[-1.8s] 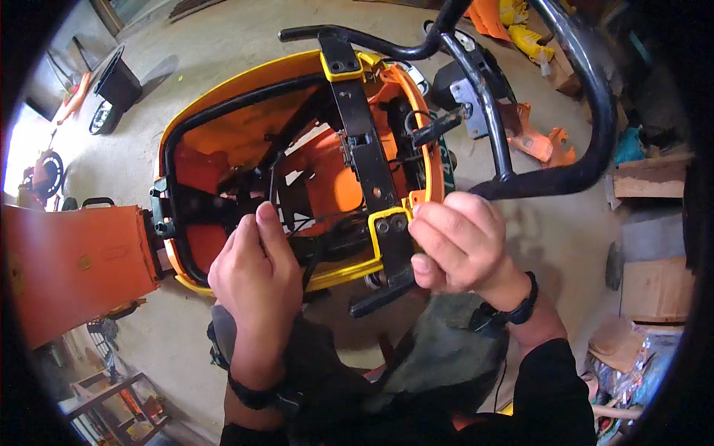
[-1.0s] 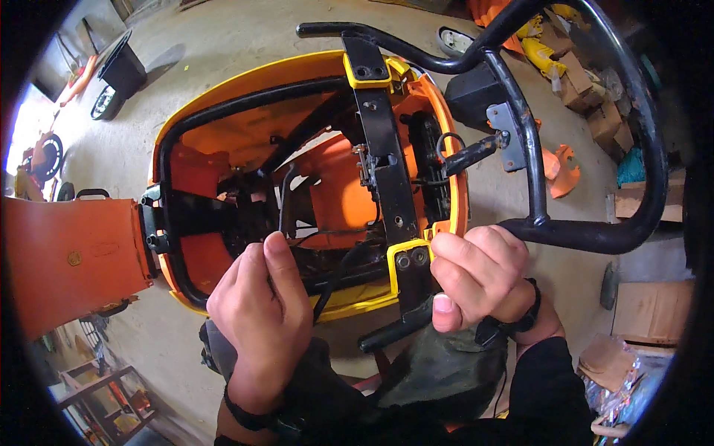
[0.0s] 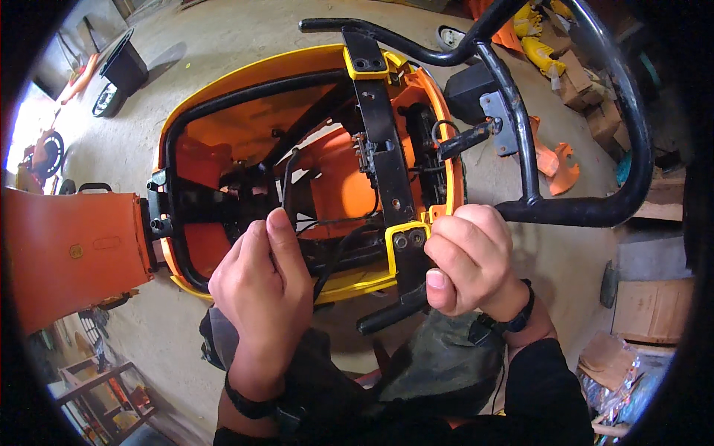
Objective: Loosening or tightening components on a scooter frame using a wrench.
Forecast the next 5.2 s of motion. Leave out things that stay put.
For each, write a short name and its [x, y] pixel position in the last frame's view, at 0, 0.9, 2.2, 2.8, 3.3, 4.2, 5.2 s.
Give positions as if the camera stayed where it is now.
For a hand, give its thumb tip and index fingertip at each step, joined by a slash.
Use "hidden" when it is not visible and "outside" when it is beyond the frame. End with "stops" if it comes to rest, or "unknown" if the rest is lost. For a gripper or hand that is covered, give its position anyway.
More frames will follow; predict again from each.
dark metal offset ring wrench: [284, 204] [280, 202] [276, 190] [512, 294] [471, 333] [468, 287] [455, 261]
left hand: [276, 214]/[280, 246] [274, 214]/[278, 244] [270, 202]/[273, 222] [471, 323]/[457, 316] [439, 375]/[424, 363] [441, 368]/[415, 364] [344, 204]/[327, 227]
right hand: [429, 273]/[432, 243] [447, 287]/[439, 260] [446, 250]/[458, 251] [543, 334]/[511, 270] [480, 363]/[450, 328] [467, 285]/[451, 293] [444, 279]/[440, 245]

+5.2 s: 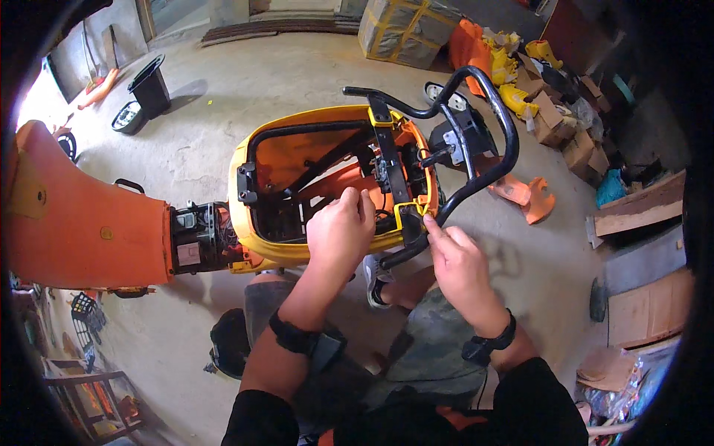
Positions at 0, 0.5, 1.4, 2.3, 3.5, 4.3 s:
left hand: [367, 193]/[355, 211] [365, 194]/[353, 211] [365, 193]/[353, 210] [363, 193]/[351, 210] [369, 194]/[358, 211] [332, 205]/[321, 227]
right hand: [430, 244]/[424, 217] [425, 246]/[424, 220] [458, 217]/[443, 212] [455, 226]/[436, 237] [450, 242]/[435, 239] [411, 307]/[417, 305]

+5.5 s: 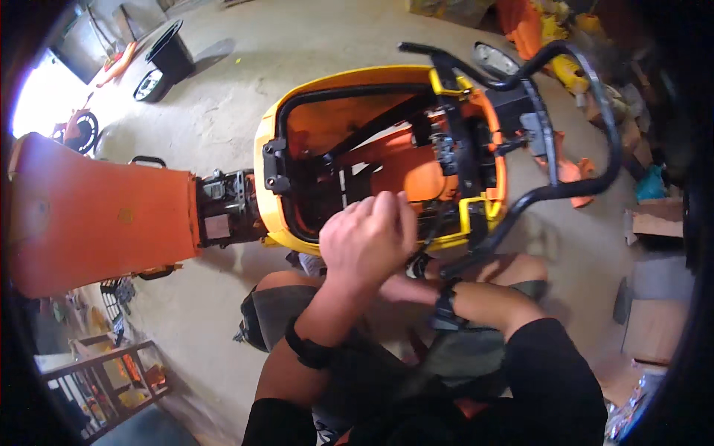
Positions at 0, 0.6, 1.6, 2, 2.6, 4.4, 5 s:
dark metal offset ring wrench: hidden [486, 249] [492, 242] [482, 242] [488, 245] [498, 218] [500, 205]
left hand: [400, 196]/[389, 219] [393, 190]/[380, 207] [396, 189]/[383, 208] [397, 190]/[382, 210] [419, 213]/[392, 230] [398, 212]/[377, 240] [392, 208]/[372, 233]
right hand: [378, 297]/[377, 290] [486, 242]/[477, 259] [487, 221]/[490, 264] [478, 226]/[478, 278] [483, 234]/[479, 274] [522, 214]/[518, 218] [520, 193]/[521, 196]

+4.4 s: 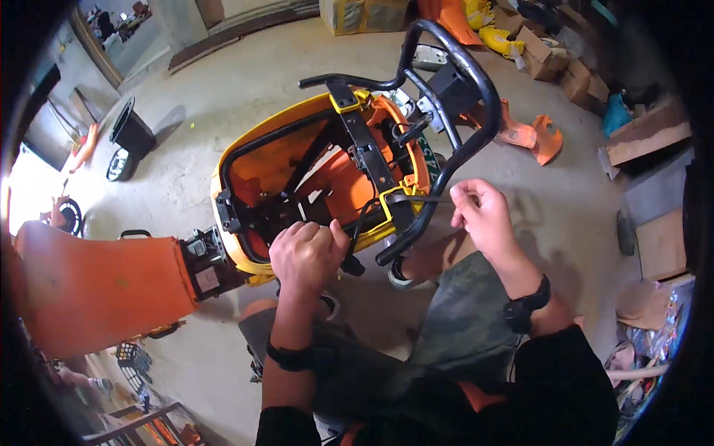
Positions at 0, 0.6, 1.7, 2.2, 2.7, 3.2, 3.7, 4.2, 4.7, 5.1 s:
dark metal offset ring wrench: [433, 200] [429, 187] [441, 204] [437, 187] [431, 220] [439, 203] [436, 189] [438, 193] [431, 232] [432, 226]
right hand: [453, 188]/[454, 193] [444, 171]/[449, 173] [453, 202]/[454, 211] [459, 172]/[462, 176] [449, 223]/[455, 227] [454, 193]/[456, 202] [457, 186]/[457, 178] [463, 188]/[463, 186] [439, 253]/[451, 244] [448, 243]/[455, 235]

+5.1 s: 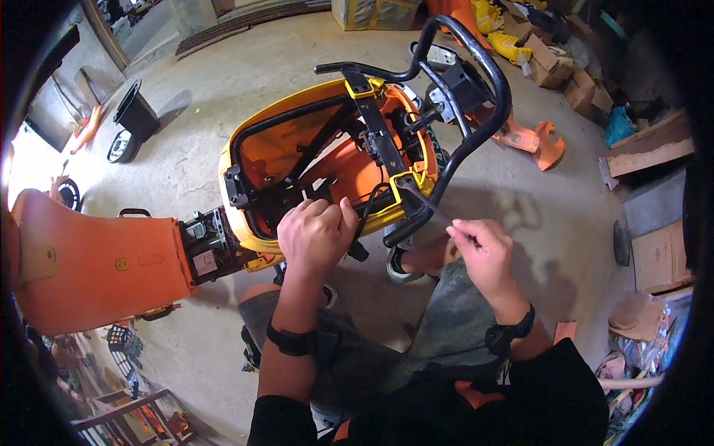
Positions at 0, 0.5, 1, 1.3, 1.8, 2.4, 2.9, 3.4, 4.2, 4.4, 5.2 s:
dark metal offset ring wrench: [438, 213] [446, 175] [438, 210] [426, 226] [426, 221] [412, 226] [444, 196] [423, 167] [435, 206] [426, 209] [443, 178]
left hand: [345, 201]/[335, 225] [347, 198]/[337, 224] [346, 200]/[336, 224] [347, 200]/[336, 224] [345, 199]/[335, 223] [341, 198]/[333, 222] [348, 192]/[339, 211] [333, 197]/[325, 215] [335, 177]/[332, 200] [326, 177]/[326, 200] [322, 178]/[321, 197]
right hand: [453, 231]/[461, 223] [465, 169]/[471, 159] [454, 228]/[462, 221] [436, 253]/[442, 245] [435, 251]/[438, 239] [423, 256]/[417, 241] [460, 204]/[460, 197] [446, 161]/[448, 153] [445, 219]/[442, 204] [435, 224]/[431, 209] [458, 178]/[472, 174]

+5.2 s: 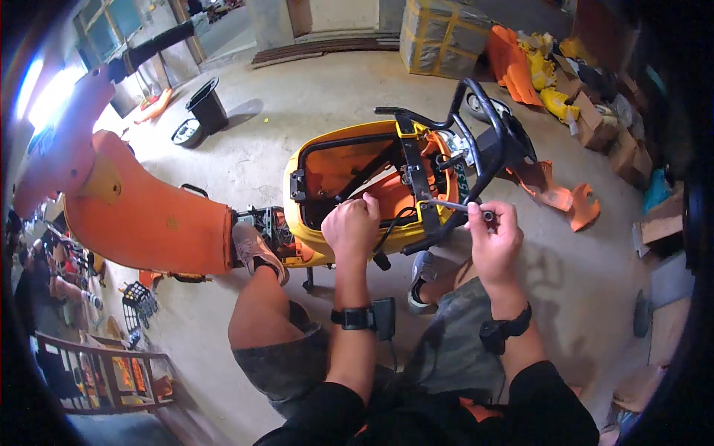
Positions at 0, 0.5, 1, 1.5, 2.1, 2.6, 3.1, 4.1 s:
dark metal offset ring wrench: [459, 207] [446, 235] [442, 235] [427, 242] [426, 243] [457, 218] [447, 224] [429, 246]
right hand: [470, 209]/[482, 207] [450, 253]/[455, 235] [440, 265]/[440, 242] [428, 274]/[429, 268] [419, 279]/[418, 254] [478, 223]/[473, 221] [467, 221]/[470, 215] [420, 268]/[434, 260]

